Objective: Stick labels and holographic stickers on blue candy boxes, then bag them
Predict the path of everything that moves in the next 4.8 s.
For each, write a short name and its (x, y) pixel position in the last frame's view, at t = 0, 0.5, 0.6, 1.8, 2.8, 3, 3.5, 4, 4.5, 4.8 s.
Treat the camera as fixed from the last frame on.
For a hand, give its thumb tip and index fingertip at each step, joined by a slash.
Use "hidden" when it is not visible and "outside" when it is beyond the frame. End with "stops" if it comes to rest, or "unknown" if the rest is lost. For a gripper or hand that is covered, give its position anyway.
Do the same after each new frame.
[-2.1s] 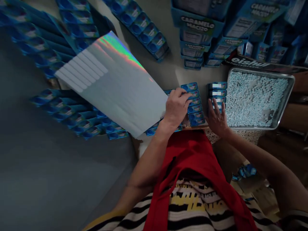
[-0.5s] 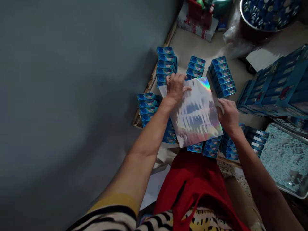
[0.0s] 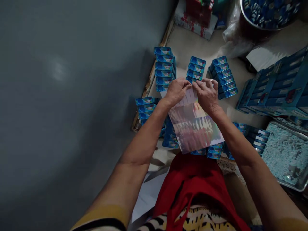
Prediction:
holographic sticker sheet: (193, 119) (192, 117) (192, 115) (192, 112) stops
holographic sticker strip: hidden (207, 107) (222, 122) (269, 161) (268, 158) (287, 174) (273, 173) (268, 167) (265, 163) (263, 163)
left hand: (190, 86)/(191, 88) (190, 86)/(190, 87) (195, 90)/(193, 86) (245, 151)/(243, 151) (244, 147)/(243, 147) (247, 148)/(246, 146) (247, 162)/(243, 163) (245, 157)/(241, 159) (241, 156)/(239, 158) (241, 153)/(240, 154)
right hand: (195, 91)/(190, 82) (208, 111)/(207, 112) (218, 123)/(216, 124) (255, 155)/(251, 156) (255, 153)/(258, 158) (268, 158)/(264, 162) (257, 164)/(260, 163) (252, 160)/(258, 160) (250, 158)/(257, 160) (250, 158)/(254, 158)

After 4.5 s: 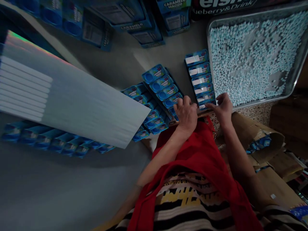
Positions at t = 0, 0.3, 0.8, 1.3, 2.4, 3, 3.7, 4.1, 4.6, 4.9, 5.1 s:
holographic sticker sheet: (72, 96) (72, 96) (72, 96) (72, 96) (72, 96) (103, 105) (102, 107) (100, 111) (104, 108) (64, 101) (43, 91)
stack of blue candy boxes: (163, 89) (163, 89) (163, 89) (163, 89) (180, 89) (173, 96) stops
holographic sticker strip: (204, 107) (204, 106) (193, 108) stops
holographic sticker strip: hidden hidden hidden hidden hidden hidden hidden hidden (5, 51) (31, 81) (128, 102)
left hand: (195, 107)/(196, 110) (195, 103)/(197, 105) (207, 123)/(196, 105) unknown
right hand: (207, 103)/(217, 100) (207, 103)/(216, 99) (213, 96)/(222, 82) (210, 97)/(219, 80) unknown

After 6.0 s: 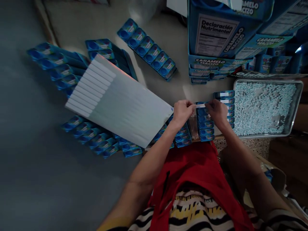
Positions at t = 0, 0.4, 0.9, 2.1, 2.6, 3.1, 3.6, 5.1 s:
holographic sticker sheet: (119, 103) (119, 103) (119, 103) (119, 103) (119, 103) (119, 103) (131, 106) (123, 111)
holographic sticker strip: (201, 105) (201, 106) (202, 98) stops
holographic sticker strip: hidden (208, 114) (208, 118) (202, 112) (203, 104) stops
right hand: (207, 104)/(208, 106) (207, 103)/(213, 101) (211, 102)/(214, 108) (209, 108)/(213, 106) (212, 139)/(212, 139) (211, 130)/(209, 129) (118, 69)/(116, 63) (134, 74)/(136, 76)

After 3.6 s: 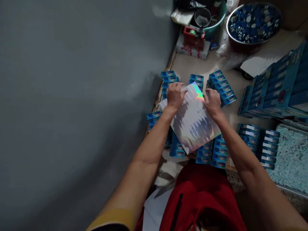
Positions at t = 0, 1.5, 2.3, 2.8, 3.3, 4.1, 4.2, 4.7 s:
holographic sticker sheet: (192, 118) (188, 119) (195, 116) (195, 116) (195, 116) (191, 118) (190, 118) (192, 125)
holographic sticker strip: hidden (213, 99) (254, 144) (248, 138) stops
left hand: (185, 91)/(184, 85) (203, 88)/(205, 89) (247, 140)/(243, 141) (239, 135)/(238, 137) (237, 135)/(237, 135) (172, 109)/(164, 101) (173, 108)/(164, 101) (175, 116)/(175, 111)
right hand: (205, 96)/(204, 92) (214, 101)/(213, 102) (256, 144)/(255, 149) (251, 139)/(249, 141) (249, 138)/(253, 138) (210, 108)/(214, 102) (206, 105)/(210, 98) (207, 117)/(206, 109)

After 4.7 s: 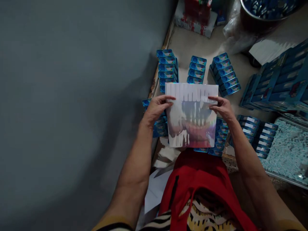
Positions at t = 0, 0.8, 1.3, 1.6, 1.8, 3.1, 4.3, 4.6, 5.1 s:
holographic sticker sheet: (192, 115) (192, 117) (186, 111) (194, 117) (199, 119) (209, 119) (177, 114) stops
holographic sticker strip: hidden hidden hidden hidden hidden (187, 107) (243, 145) (241, 138) (239, 136)
left hand: (174, 104)/(174, 99) (172, 94)/(167, 94) (182, 91)/(180, 79) (195, 95)/(189, 96) (190, 100)/(184, 98) (183, 102)/(183, 106) (241, 142)/(236, 144) (238, 136)/(236, 139) (235, 135)/(235, 138)
right hand: (208, 108)/(207, 98) (224, 98)/(222, 100) (195, 93)/(194, 98) (214, 98)/(218, 103) (221, 103)/(223, 109) (187, 117)/(182, 110) (249, 145)/(247, 148) (247, 137)/(244, 139) (243, 136)/(245, 138)

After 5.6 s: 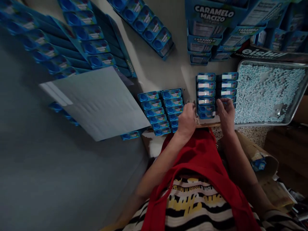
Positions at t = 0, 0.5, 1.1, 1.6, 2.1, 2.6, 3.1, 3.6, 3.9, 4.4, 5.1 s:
holographic sticker sheet: (98, 103) (98, 103) (98, 103) (98, 103) (116, 106) (93, 108) (105, 102) (108, 100) (112, 100) (100, 102) (100, 102)
holographic sticker strip: (214, 114) (204, 117) (202, 109) stops
holographic sticker strip: hidden hidden hidden hidden hidden hidden hidden hidden (9, 93) (159, 132) (203, 117)
left hand: (195, 108)/(196, 107) (201, 113)/(198, 117) (196, 109)/(195, 111) (197, 104)/(199, 103) (60, 86)/(42, 79) outside outside outside outside (131, 111)/(147, 105) (199, 115)/(199, 117)
right hand: (218, 100)/(220, 102) (207, 112)/(215, 108) (207, 107)/(211, 104) (214, 106)/(218, 105) (92, 94)/(81, 88) (12, 74)/outside (56, 103)/(46, 94) (28, 90)/(4, 75) (14, 91)/(24, 92) (147, 118)/(157, 120) (208, 114)/(209, 117)

